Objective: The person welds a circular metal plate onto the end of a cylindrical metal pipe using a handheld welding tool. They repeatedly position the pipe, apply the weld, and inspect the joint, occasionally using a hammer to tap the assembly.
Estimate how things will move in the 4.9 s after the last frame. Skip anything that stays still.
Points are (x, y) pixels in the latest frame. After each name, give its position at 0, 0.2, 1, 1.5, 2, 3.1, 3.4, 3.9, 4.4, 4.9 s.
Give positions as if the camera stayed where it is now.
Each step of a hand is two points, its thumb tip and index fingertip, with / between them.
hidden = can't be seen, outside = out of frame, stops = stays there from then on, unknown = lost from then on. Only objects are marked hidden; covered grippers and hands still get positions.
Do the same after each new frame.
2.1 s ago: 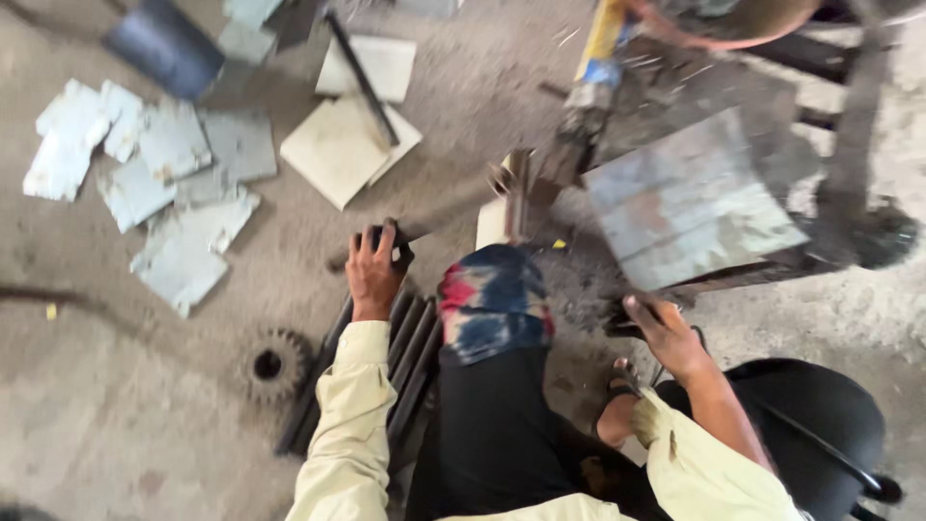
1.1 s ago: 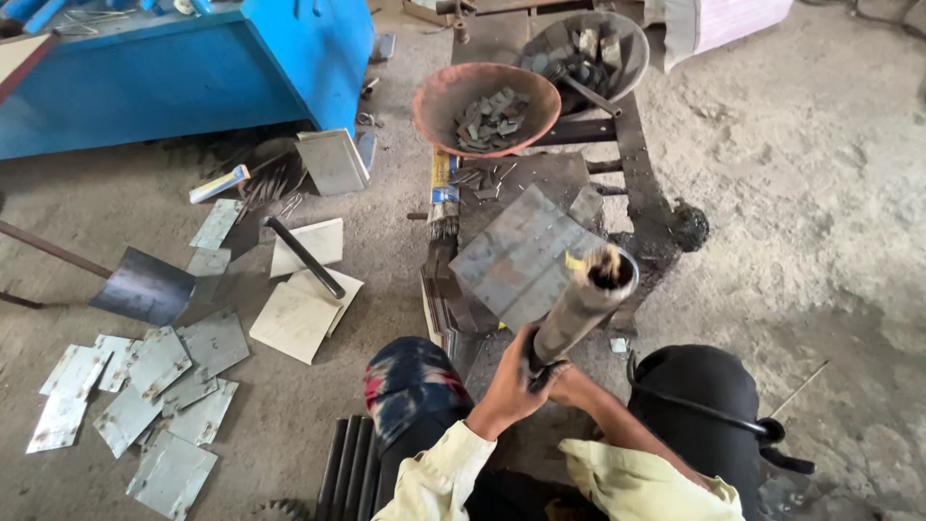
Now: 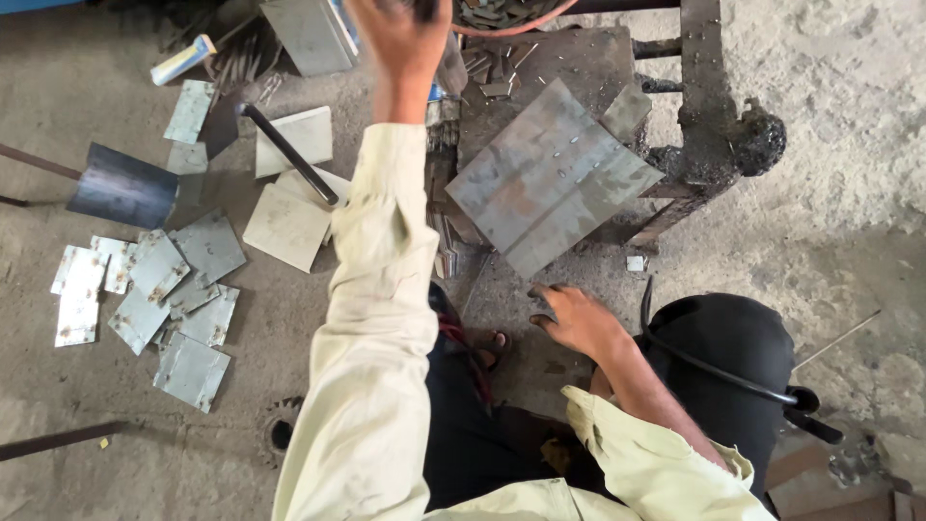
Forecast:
long steel pipe: (420, 9) (430, 29) (438, 21) (404, 93) (472, 178) (513, 196) (513, 143) (445, 132) (446, 151) (444, 151)
small round metal cap: hidden hidden hidden (591, 244) hidden hidden hidden (629, 104) (638, 113) (637, 122)
left hand: outside (469, 37)/(409, 13) (464, 36)/(404, 11) (418, 82)/(334, 63) (488, 164)/(433, 141) (523, 163)/(459, 135) (521, 159)/(462, 94) (547, 134)/(519, 112) (563, 133)/(547, 122) (569, 134)/(545, 107)
right hand: (533, 320)/(535, 285) (534, 314)/(537, 280) (537, 322)/(534, 291) (571, 245)/(580, 210) (567, 269)/(547, 270) (558, 312)/(568, 282) (576, 270)/(583, 230) (617, 127)/(636, 84) (621, 124)/(645, 83) (621, 134)/(640, 108)

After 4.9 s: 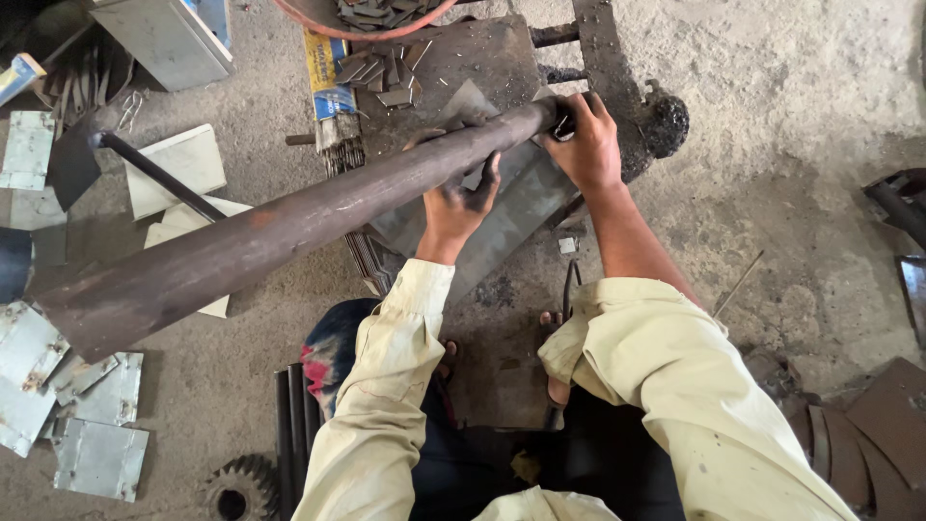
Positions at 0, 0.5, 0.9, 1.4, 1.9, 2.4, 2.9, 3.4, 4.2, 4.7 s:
long steel pipe: (362, 195) (361, 194) (356, 180) (359, 180) (356, 179) (358, 161) (351, 165) (353, 158) (339, 162) (348, 159)
welding electrode holder: (736, 387) (736, 387) (736, 387) (736, 387) (736, 387) (736, 387) (734, 397) (740, 239) (662, 240) (624, 247)
right hand: (545, 132)/(560, 105) (543, 133)/(554, 98) (539, 129)/(559, 103) (537, 130)/(568, 88) (556, 151)/(587, 75) (784, 400)/(758, 422) (756, 359)/(723, 345) (687, 217)/(753, 201) (604, 225)/(679, 206) (569, 247)/(641, 215)

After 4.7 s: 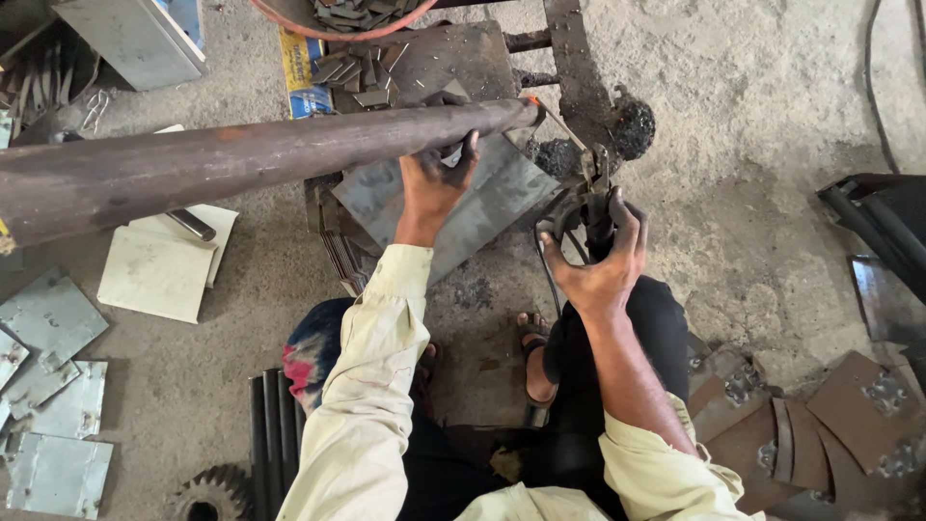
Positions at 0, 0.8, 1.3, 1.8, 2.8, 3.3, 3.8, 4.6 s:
long steel pipe: (333, 145) (329, 141) (328, 139) (329, 138) (326, 139) (326, 140) (332, 135) (429, 76)
welding electrode holder: (598, 205) (596, 207) (600, 206) (599, 210) (592, 208) (592, 207) (760, 330) hidden
small round metal cap: (537, 111) hidden hidden (541, 112) (542, 109) (543, 111) (544, 113) (501, 94)
left hand: (475, 137)/(456, 130) (477, 135)/(467, 115) (478, 133)/(462, 120) (484, 135)/(468, 123) (480, 130)/(466, 127) (481, 131)/(465, 113) (479, 134)/(460, 126) (446, 117)/(415, 90)
right hand: (546, 232)/(612, 197) (543, 228)/(580, 185) (547, 227)/(608, 196) (548, 237)/(615, 205) (544, 229)/(608, 196) (545, 230)/(605, 195) (804, 345)/(762, 311) (714, 328)/(714, 325)

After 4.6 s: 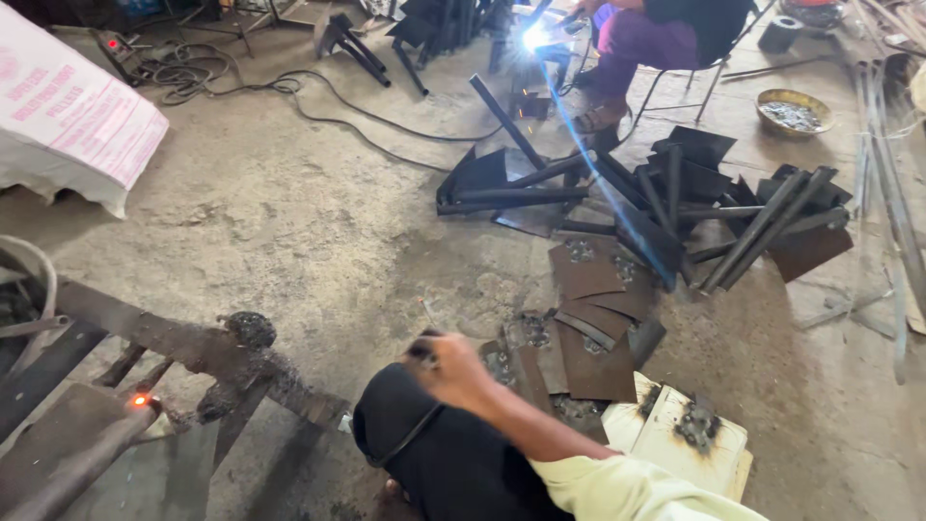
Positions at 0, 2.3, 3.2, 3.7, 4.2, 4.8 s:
long steel pipe: (65, 470) (93, 436) outside outside outside outside
curved square steel sheet: (152, 478) (206, 474) (136, 515) stops
welding electrode holder: hidden (488, 362) (488, 362) (488, 362) (328, 333) (238, 426)
small round metal cap: (149, 408) hidden (93, 438) (70, 460) (56, 472) (49, 476)
left hand: (113, 474)/(69, 488) (122, 421)/(21, 460) outside outside outside outside
right hand: (404, 362)/(409, 358) (253, 436)/(258, 440) (313, 436)/(320, 443) (493, 352)/(492, 387) (320, 328)/(328, 305) (244, 474)/(254, 411)

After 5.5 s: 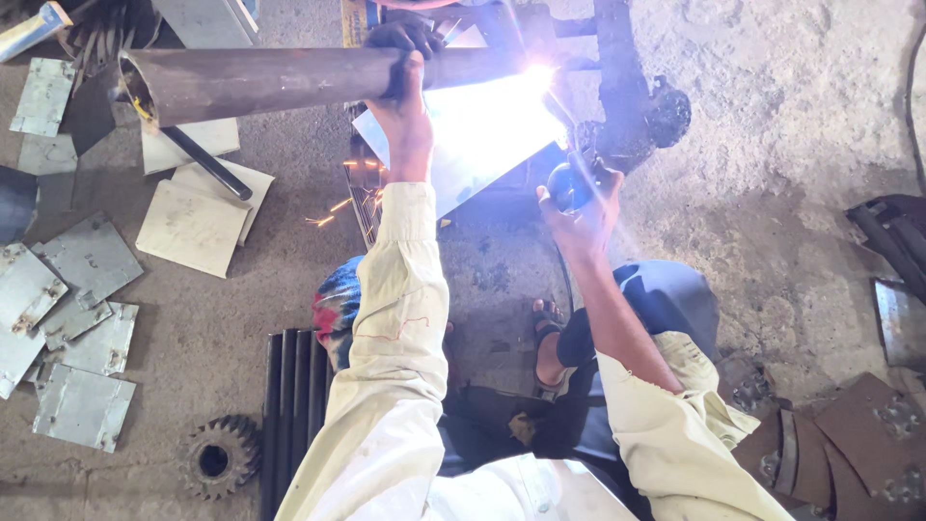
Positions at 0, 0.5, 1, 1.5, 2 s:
welding electrode holder: (582, 171) (581, 174) (575, 178) (724, 201) (710, 194)
left hand: (425, 56)/(407, 46) (423, 52)/(404, 39) (419, 54)/(401, 41) (415, 50)/(401, 38) (425, 64)/(382, 51)
right hand: (544, 196)/(575, 156) (543, 192)/(570, 150) (540, 196)/(570, 161) (758, 203)/(711, 180) (749, 195)/(698, 180)

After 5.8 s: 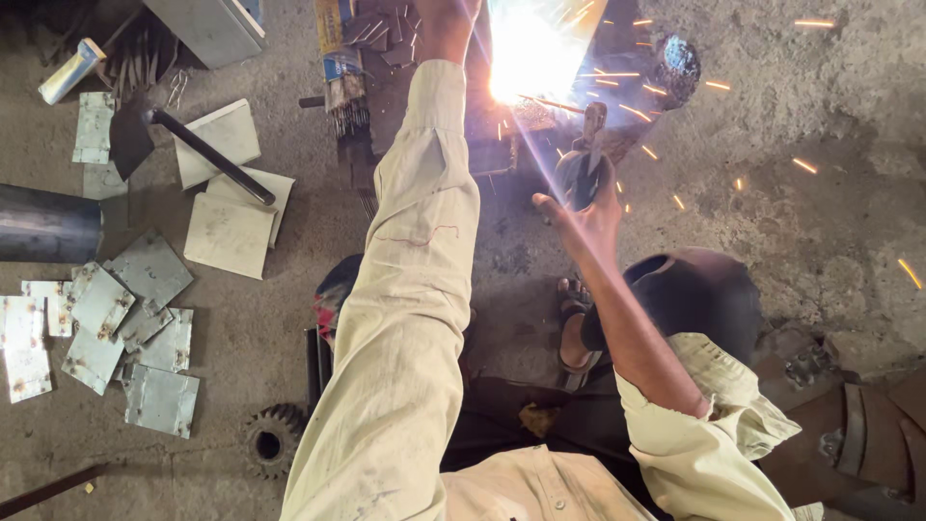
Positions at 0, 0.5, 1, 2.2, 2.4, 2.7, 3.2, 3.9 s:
long steel pipe: hidden hidden hidden (505, 201) (560, 275) (502, 266) (508, 266) (513, 274)
curved square steel sheet: hidden hidden hidden (512, 321) (465, 298) (460, 240) (502, 258) (509, 264)
welding electrode holder: (586, 162) (585, 157) (835, 256) (833, 365) stops
right hand: (538, 199)/(587, 153) (539, 188)/(582, 157) (897, 278)/(820, 247) (622, 277)/(585, 274) (577, 247)/(558, 250) (504, 300)/(512, 283) (506, 296)/(516, 293) (503, 304)/(512, 305)

